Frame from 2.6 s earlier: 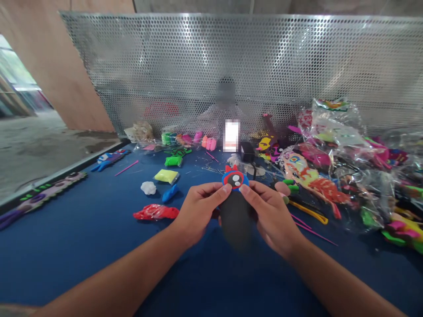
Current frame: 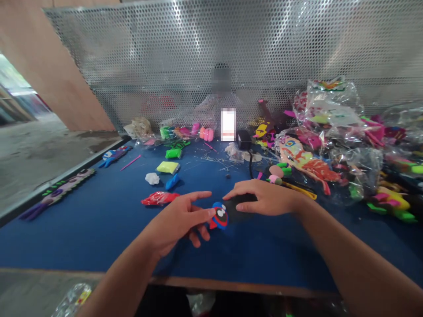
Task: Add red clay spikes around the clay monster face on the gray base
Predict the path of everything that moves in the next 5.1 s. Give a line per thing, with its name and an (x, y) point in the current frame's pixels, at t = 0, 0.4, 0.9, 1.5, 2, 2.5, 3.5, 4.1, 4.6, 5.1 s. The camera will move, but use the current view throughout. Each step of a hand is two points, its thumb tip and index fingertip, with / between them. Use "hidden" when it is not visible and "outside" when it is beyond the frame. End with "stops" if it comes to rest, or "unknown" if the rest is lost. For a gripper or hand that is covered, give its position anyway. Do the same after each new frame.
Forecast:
clay monster face on gray base: (231, 211) (226, 223) stops
red clay in plastic wrapper: (161, 199) (161, 199) (183, 198) (209, 179) (199, 175) (204, 187) hidden (205, 188) (205, 188) hidden
small red clay spike: hidden hidden hidden hidden hidden (228, 173) (219, 194) (215, 185) stops
left hand: (218, 207)/(212, 192) (184, 257)/(181, 227) (184, 202)/(189, 201) (221, 181)/(218, 186) (210, 176)/(215, 173) (212, 189)/(218, 183) (221, 199)/(224, 199) (216, 190)/(219, 185) (216, 187)/(215, 189) (216, 187)/(220, 186)
right hand: (238, 207)/(221, 198) (226, 207)/(211, 202) (215, 200)/(208, 187) (222, 177)/(219, 180) (231, 168)/(229, 166) (229, 170)/(227, 176) (213, 193)/(227, 208) (215, 188)/(216, 181) (217, 187)/(214, 187) (217, 181)/(217, 192)

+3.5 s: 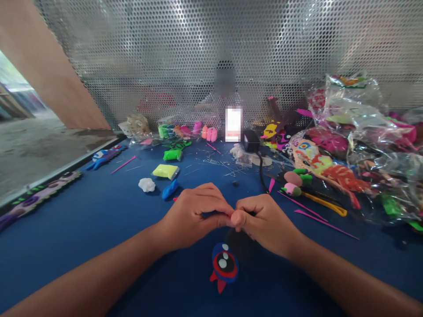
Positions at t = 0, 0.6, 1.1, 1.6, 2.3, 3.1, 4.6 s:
small red clay spike: (232, 214) (226, 201) (228, 203) (230, 202) (229, 201) (226, 199) (229, 202)
left hand: (235, 222)/(239, 222) (227, 207)/(232, 202) (228, 204)/(226, 207) (227, 203)/(233, 203) (228, 205)/(236, 196) (226, 204)/(237, 194) (225, 206)/(234, 198)
right hand: (225, 214)/(242, 233) (226, 206)/(226, 196) (229, 205)/(224, 205) (230, 197)/(228, 209) (231, 199)/(228, 210) (228, 197)/(225, 205) (232, 201)/(228, 208)

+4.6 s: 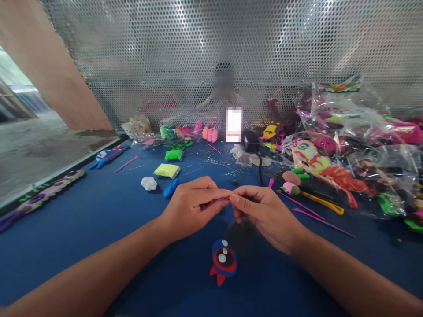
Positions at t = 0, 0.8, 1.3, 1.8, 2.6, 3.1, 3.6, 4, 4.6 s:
small red clay spike: (229, 198) (227, 198) (229, 199) (228, 205) (230, 202) (230, 208) (228, 201) (228, 201) (230, 207)
left hand: (225, 202)/(234, 194) (226, 202)/(233, 195) (227, 204)/(234, 195) (228, 208)/(237, 204) (223, 204)/(234, 199) (225, 208)/(237, 202) (227, 206)/(236, 195) (224, 204)/(233, 199) (227, 211)/(237, 205)
right hand: (231, 197)/(228, 204) (231, 197)/(228, 206) (230, 197)/(230, 208) (227, 205)/(232, 216) (231, 201)/(225, 210) (231, 208)/(230, 215) (230, 202)/(233, 213) (231, 203)/(231, 212) (233, 208)/(234, 218)

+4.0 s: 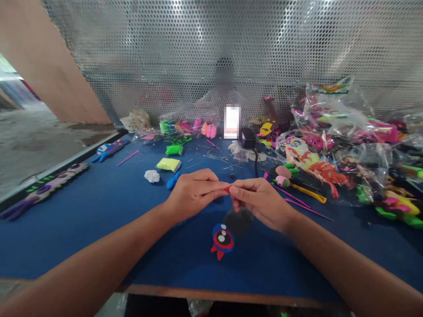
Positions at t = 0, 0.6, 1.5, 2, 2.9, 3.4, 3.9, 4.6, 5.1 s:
small red clay spike: (227, 189) (229, 194) (231, 197) (229, 195) (205, 235) (211, 235) (213, 239) stops
left hand: (224, 192)/(231, 187) (226, 198)/(235, 192) (228, 201)/(236, 196) (229, 201)/(235, 196) (207, 238)/(210, 231) (212, 238)/(216, 235) (213, 240)/(216, 240) (215, 242)/(219, 239) (217, 235)/(204, 255)
right hand: (230, 190)/(230, 198) (231, 195)/(232, 204) (233, 198)/(237, 209) (231, 198)/(232, 204) (240, 224)/(212, 232) (241, 222)/(215, 230) stops

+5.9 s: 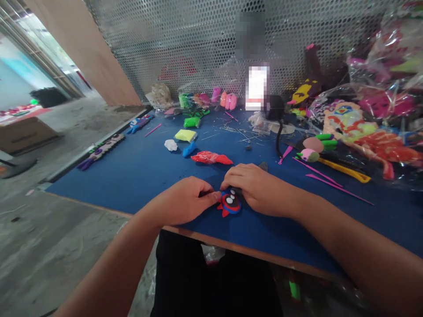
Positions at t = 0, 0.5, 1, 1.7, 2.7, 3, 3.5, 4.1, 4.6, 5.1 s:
red clay in plastic wrapper: (211, 158) (211, 158) (211, 158) (211, 158) (211, 158) (211, 158) (212, 145) (219, 151) (209, 161) (209, 158)
left hand: (222, 193)/(204, 208) (225, 196)/(209, 208) (219, 192)/(211, 205) (216, 220)/(221, 203) (202, 187)/(207, 170) (221, 159)/(227, 145) (217, 150)/(222, 151) (224, 157)/(235, 145) (227, 143)/(232, 156) (230, 150)/(229, 161)
right hand: (245, 190)/(223, 193) (241, 190)/(222, 194) (245, 189)/(220, 192) (231, 209)/(219, 196) (246, 173)/(229, 177) (255, 170)/(234, 174) (250, 170)/(232, 174) (230, 156)/(227, 150) (233, 149)/(228, 149) (231, 153)/(226, 154)

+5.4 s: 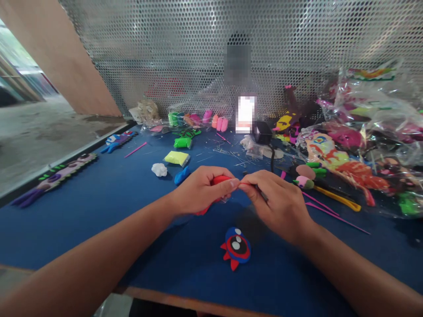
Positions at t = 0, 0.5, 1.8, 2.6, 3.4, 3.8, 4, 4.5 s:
red clay in plastic wrapper: (215, 192) (218, 191) (218, 207) stops
small red clay spike: hidden (247, 172) (240, 184) (244, 179) (238, 194) (238, 195) (238, 193) (242, 190)
left hand: (240, 183)/(235, 193) (230, 210)/(229, 187) (237, 183)/(238, 185) (216, 196)/(215, 204) (234, 195)/(246, 192) (238, 194)/(247, 193) (240, 196)/(244, 194) (241, 195)/(245, 190)
right hand: (245, 186)/(240, 189) (254, 177)/(245, 171) (242, 183)/(242, 192) (244, 182)/(241, 175) (238, 198)/(247, 181) (241, 193)/(246, 185) stops

